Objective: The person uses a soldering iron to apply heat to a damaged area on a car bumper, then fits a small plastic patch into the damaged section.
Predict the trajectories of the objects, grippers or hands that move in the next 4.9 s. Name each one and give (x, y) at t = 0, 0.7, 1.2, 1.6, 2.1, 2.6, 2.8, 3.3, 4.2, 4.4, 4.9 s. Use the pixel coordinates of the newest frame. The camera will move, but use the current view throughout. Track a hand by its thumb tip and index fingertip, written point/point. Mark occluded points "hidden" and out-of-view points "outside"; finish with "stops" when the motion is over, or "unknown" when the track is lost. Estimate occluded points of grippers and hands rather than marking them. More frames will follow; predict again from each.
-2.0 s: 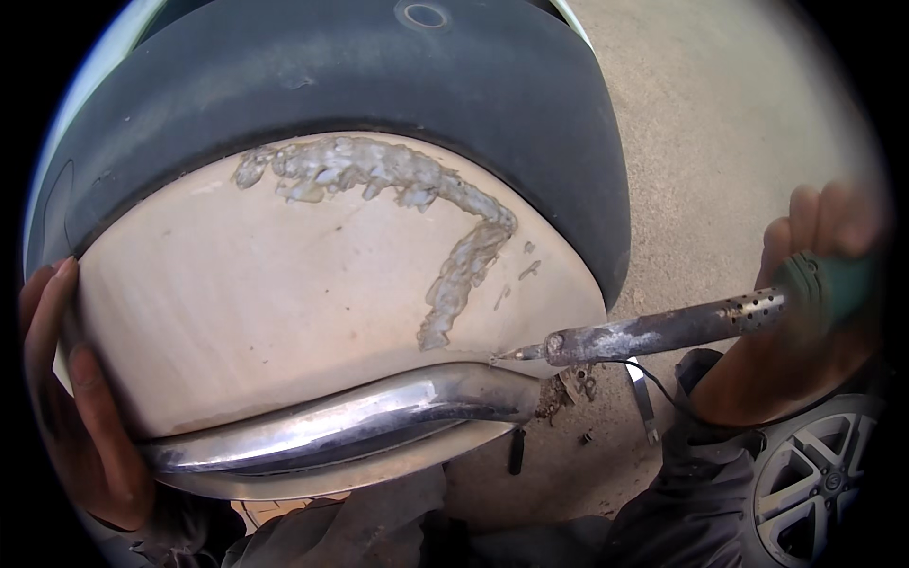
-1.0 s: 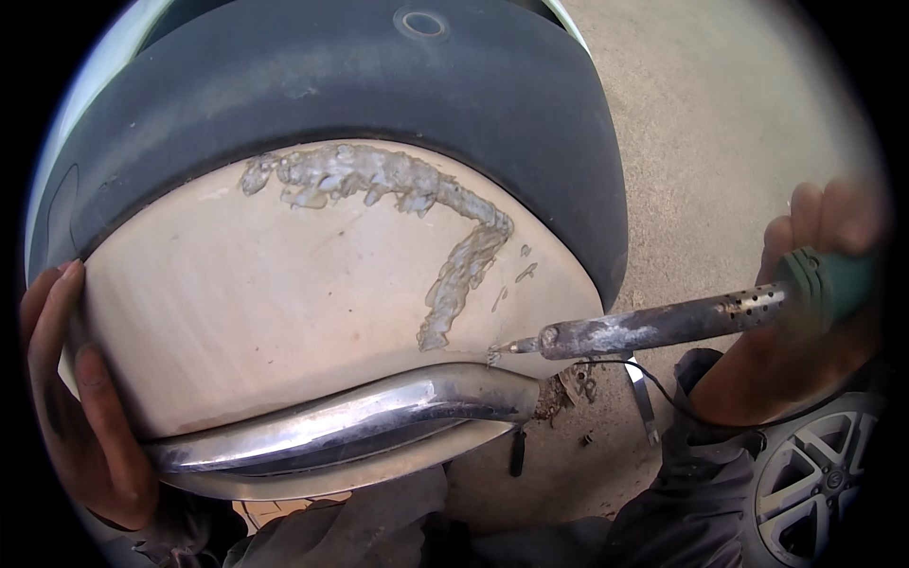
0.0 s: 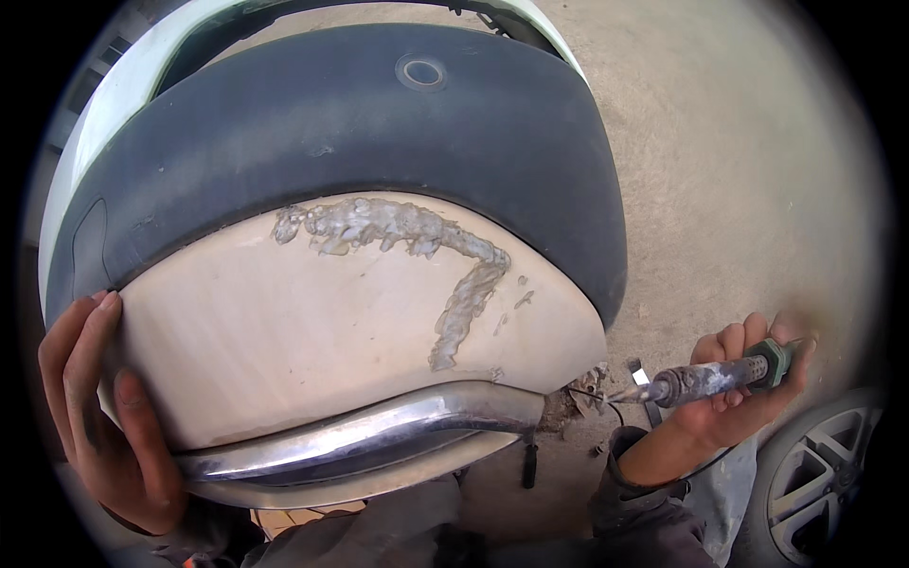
green-handled soldering iron: (721, 376) (569, 399) (564, 389) (571, 394) (565, 393) (565, 391) (570, 390) (576, 391) (588, 397) (591, 399) (612, 402)
right hand: (809, 337)/(775, 336) (681, 395)/(649, 390) (675, 382)/(639, 379) (678, 381)/(644, 381) (681, 384)/(641, 383) (680, 380)/(642, 380) (682, 381)/(645, 381) (687, 382)/(647, 380) (695, 394)/(655, 388) (695, 397)/(658, 390) (715, 399)/(678, 395)

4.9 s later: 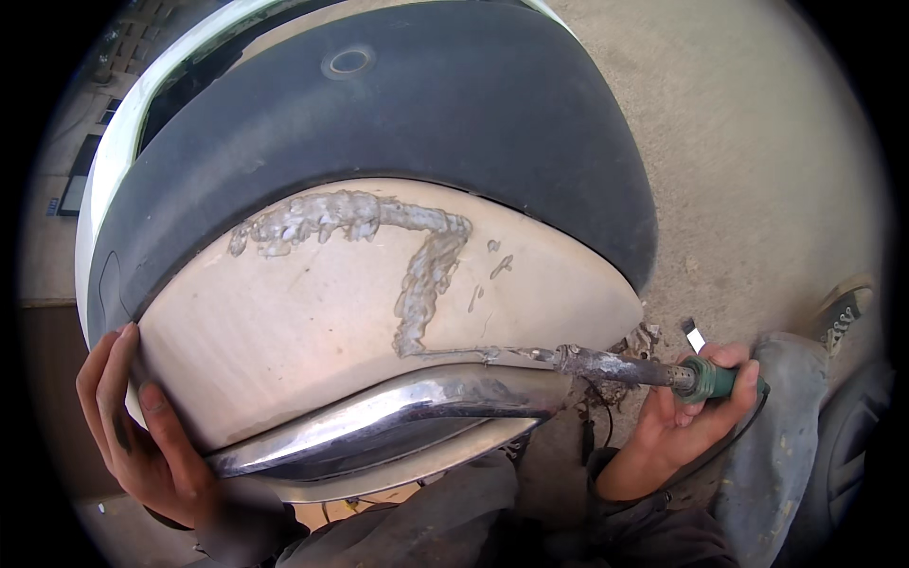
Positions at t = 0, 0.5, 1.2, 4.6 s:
green-handled soldering iron: (650, 373) (653, 361) (658, 364) (678, 185)
left hand: (137, 391)/(127, 329) (139, 389)/(127, 330) (139, 392)/(126, 333) (178, 437)/(151, 361)
right hand: (764, 364)/(722, 362) (785, 333)/(737, 335) (797, 322)/(747, 325) unknown

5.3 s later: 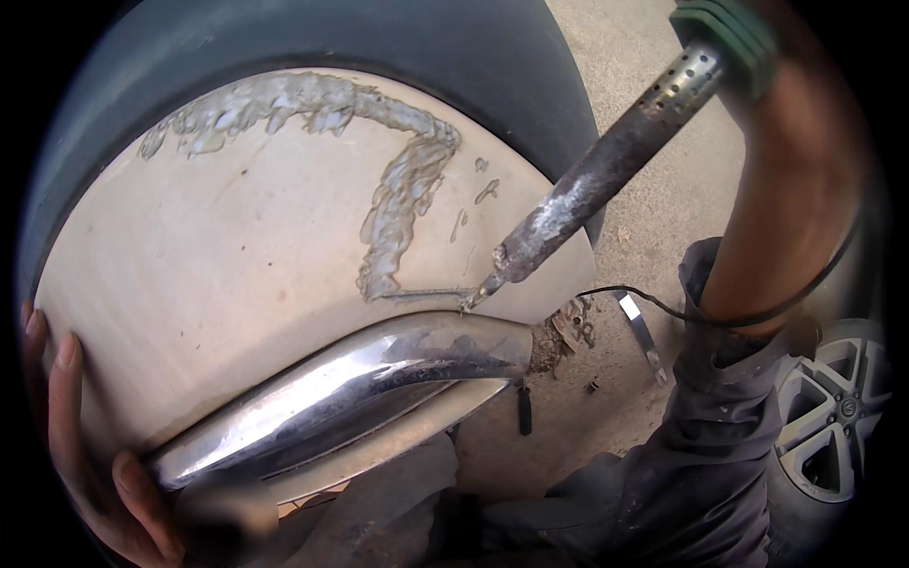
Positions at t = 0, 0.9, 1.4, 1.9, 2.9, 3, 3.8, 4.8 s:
green-handled soldering iron: (635, 138) (636, 139) (646, 137) (653, 141) (629, 147) (629, 143) (627, 140) (639, 141)

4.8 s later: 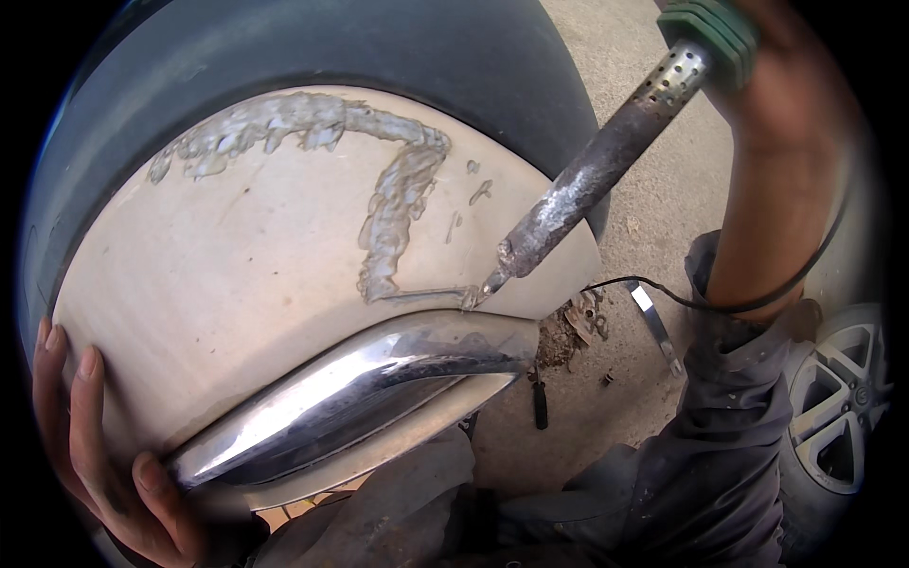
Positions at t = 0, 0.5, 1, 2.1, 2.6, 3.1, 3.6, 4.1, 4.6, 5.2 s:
green-handled soldering iron: (631, 131) (629, 129) (624, 116) (628, 112) (627, 111) (620, 104) (621, 103) (617, 98) (651, 105) (682, 174)

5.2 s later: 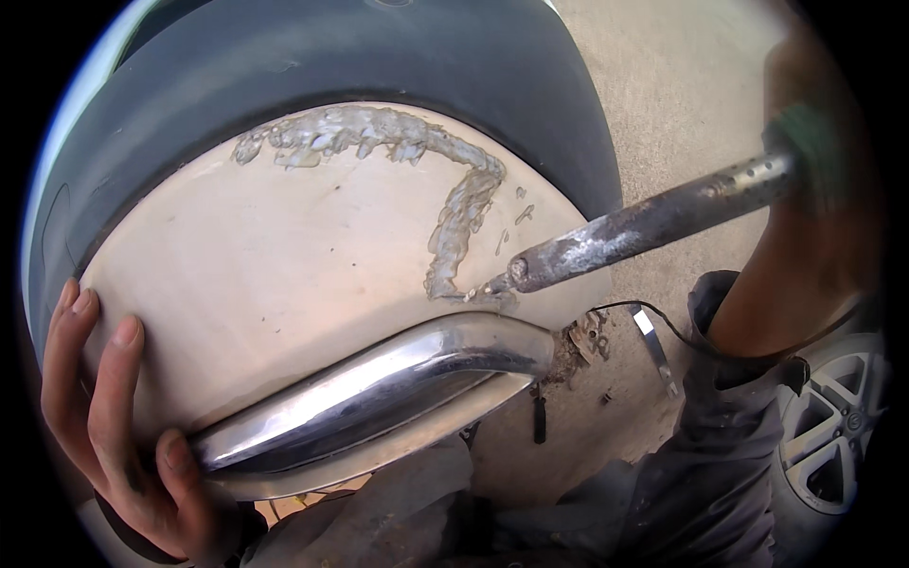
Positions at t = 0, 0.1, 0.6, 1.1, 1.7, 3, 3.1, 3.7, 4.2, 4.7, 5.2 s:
green-handled soldering iron: (687, 209) (700, 260) (695, 278) (674, 220) (652, 230) (643, 221) (644, 222) (645, 223) (646, 223) (647, 224) (657, 220)

